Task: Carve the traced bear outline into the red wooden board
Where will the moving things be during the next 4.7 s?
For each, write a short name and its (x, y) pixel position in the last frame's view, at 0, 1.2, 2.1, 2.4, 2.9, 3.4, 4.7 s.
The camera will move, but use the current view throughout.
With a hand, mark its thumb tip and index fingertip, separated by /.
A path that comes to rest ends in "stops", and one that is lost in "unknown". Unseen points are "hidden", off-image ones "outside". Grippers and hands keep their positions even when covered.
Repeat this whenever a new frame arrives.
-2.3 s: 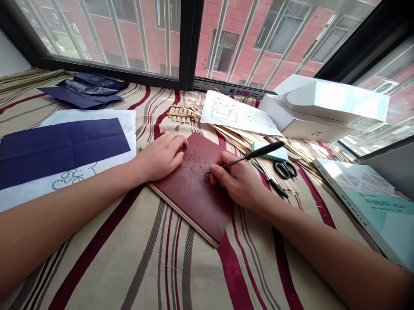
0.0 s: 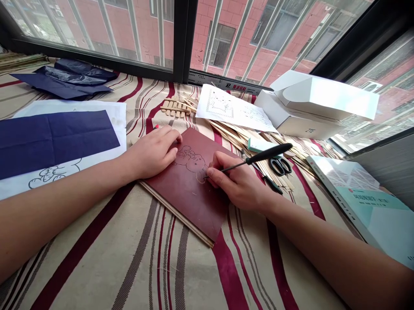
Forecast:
black-handled carving tool: (250, 160) (246, 156) (247, 154) (248, 158) (264, 152) (262, 175) (262, 175)
green and white sharpening stone: (263, 146) (263, 146) (263, 146) (263, 146) (263, 146) (263, 146) (226, 152)
right hand: (207, 168)/(218, 176) (205, 165)/(215, 174) (205, 165)/(218, 173) (205, 170)/(217, 177) (217, 156)/(225, 167) (272, 136)/(258, 128) (223, 161)/(209, 156)

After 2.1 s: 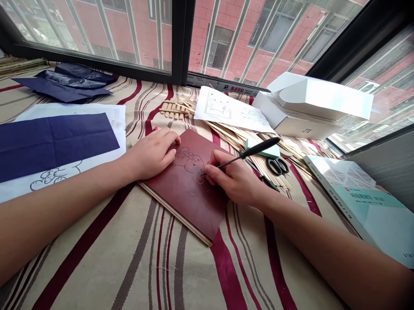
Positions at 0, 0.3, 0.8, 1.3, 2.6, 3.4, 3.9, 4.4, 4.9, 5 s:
red wooden board: (188, 185) (188, 185) (188, 185) (188, 185) (188, 185) (188, 185) (194, 181) (193, 194) (194, 203) (194, 202)
black-handled carving tool: (244, 155) (245, 159) (260, 152) (260, 175) stops
green and white sharpening stone: (263, 148) (263, 148) (263, 148) (263, 148) (223, 153) (254, 138) (268, 144) stops
left hand: (174, 149)/(178, 147) (174, 149)/(178, 146) (174, 149)/(178, 146) (173, 149)/(176, 146) (172, 149)/(176, 145) (172, 148)/(176, 145) (174, 150)/(179, 147) (176, 156)/(184, 155) (178, 160)/(186, 161) (178, 160)/(186, 161)
right hand: (204, 166)/(216, 173) (204, 170)/(215, 177) (215, 157)/(223, 168) (269, 137)/(255, 129) (221, 162)/(207, 157) (248, 143)/(238, 139) (277, 147)/(279, 153) (264, 155)/(274, 162) (249, 167)/(258, 173) (253, 167)/(262, 171)

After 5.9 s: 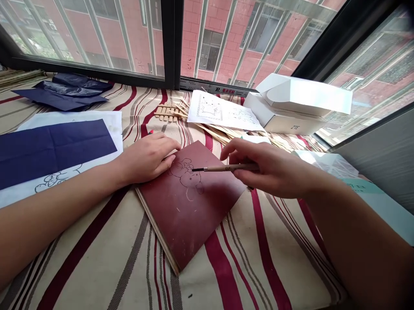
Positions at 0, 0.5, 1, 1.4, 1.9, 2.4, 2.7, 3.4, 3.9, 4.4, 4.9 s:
red wooden board: (189, 199) (189, 199) (189, 199) (193, 199) (187, 200) (190, 208) (191, 208) (198, 192) (198, 189) (199, 187) (198, 185)
wooden-handled chisel: (230, 168) (228, 184) (218, 154) (228, 150) (224, 166) (228, 178) (230, 179) (232, 170) (233, 168) (230, 170) (225, 159)
left hand: (175, 156)/(179, 153) (173, 167)/(177, 160) (194, 172)/(191, 173) (195, 167)/(192, 171) (175, 164)/(179, 162) (170, 169)/(175, 159) (177, 211)/(181, 165) (186, 233)/(187, 161) (191, 227)/(186, 162) (197, 226)/(188, 167) (195, 223)/(188, 168)
right hand: (229, 174)/(218, 170) (226, 185)/(213, 188) (209, 162)/(210, 162) (230, 93)/(231, 148) (226, 102)/(235, 175) (220, 128)/(241, 187) (225, 134)/(247, 188) (245, 127)/(246, 171) (233, 136)/(252, 170) (220, 153)/(247, 173) (230, 137)/(245, 158)

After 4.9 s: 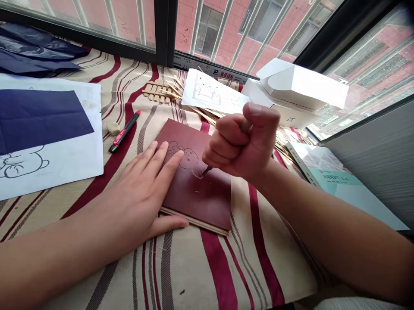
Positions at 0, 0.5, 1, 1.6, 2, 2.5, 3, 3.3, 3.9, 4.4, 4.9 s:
wooden-handled chisel: (230, 145) (229, 191) (248, 141) (246, 160) (246, 175) (235, 193) (242, 153) (231, 179) (237, 150) (242, 156) (247, 159)
left hand: (190, 217)/(183, 155) (190, 217)/(182, 154) (191, 217)/(184, 156) (184, 213)/(181, 159) (181, 219)/(179, 167) (183, 215)/(176, 172) (186, 214)/(175, 171) (185, 214)/(176, 171) (187, 215)/(176, 171) (186, 216)/(175, 170) (175, 178)/(170, 156)
right hand: (247, 111)/(253, 144) (217, 166)/(254, 201) (290, 79)/(268, 146) (253, 117)/(270, 168) (231, 145)/(277, 183) (210, 176)/(263, 210) (238, 122)/(263, 156) (212, 158)/(261, 181) (241, 118)/(253, 146) (251, 135)/(261, 156) (266, 125)/(271, 164)

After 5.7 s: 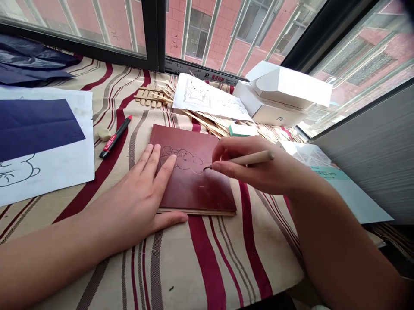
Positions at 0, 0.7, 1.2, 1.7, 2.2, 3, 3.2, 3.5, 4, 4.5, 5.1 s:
wooden-handled chisel: (241, 161) (244, 194) (240, 187) (240, 158) (240, 177) (243, 153) (240, 147) (241, 154) (226, 173) (229, 172) (232, 178)
left hand: (184, 214)/(172, 156) (175, 215)/(170, 161) (174, 212)/(171, 159) (177, 212)/(173, 162) (175, 214)/(173, 162) (173, 214)/(173, 162) (171, 213)/(173, 161) (169, 214)/(173, 161) (188, 207)/(173, 163) (178, 139)/(171, 125) (168, 148)/(162, 135)
right hand: (213, 164)/(216, 169) (213, 182)/(218, 184) (209, 179)/(221, 184) (209, 167)/(222, 170) (208, 173)/(221, 176) (214, 160)/(215, 159) (208, 162)/(215, 160) (210, 165)/(211, 163) (238, 171)/(216, 151) (221, 171)/(217, 172) (223, 176)/(217, 175)

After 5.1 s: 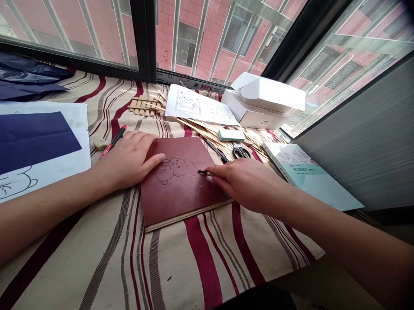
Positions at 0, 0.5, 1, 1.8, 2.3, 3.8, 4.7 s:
wooden-handled chisel: (223, 179) (222, 180) (210, 168) (208, 163) (209, 164) (212, 171) (231, 162)
right hand: (214, 177)/(209, 178) (212, 177)/(207, 176) (223, 170)/(216, 181) (214, 165)/(210, 175) (212, 166)/(206, 172) (202, 157)/(201, 166) (218, 157)/(219, 165)

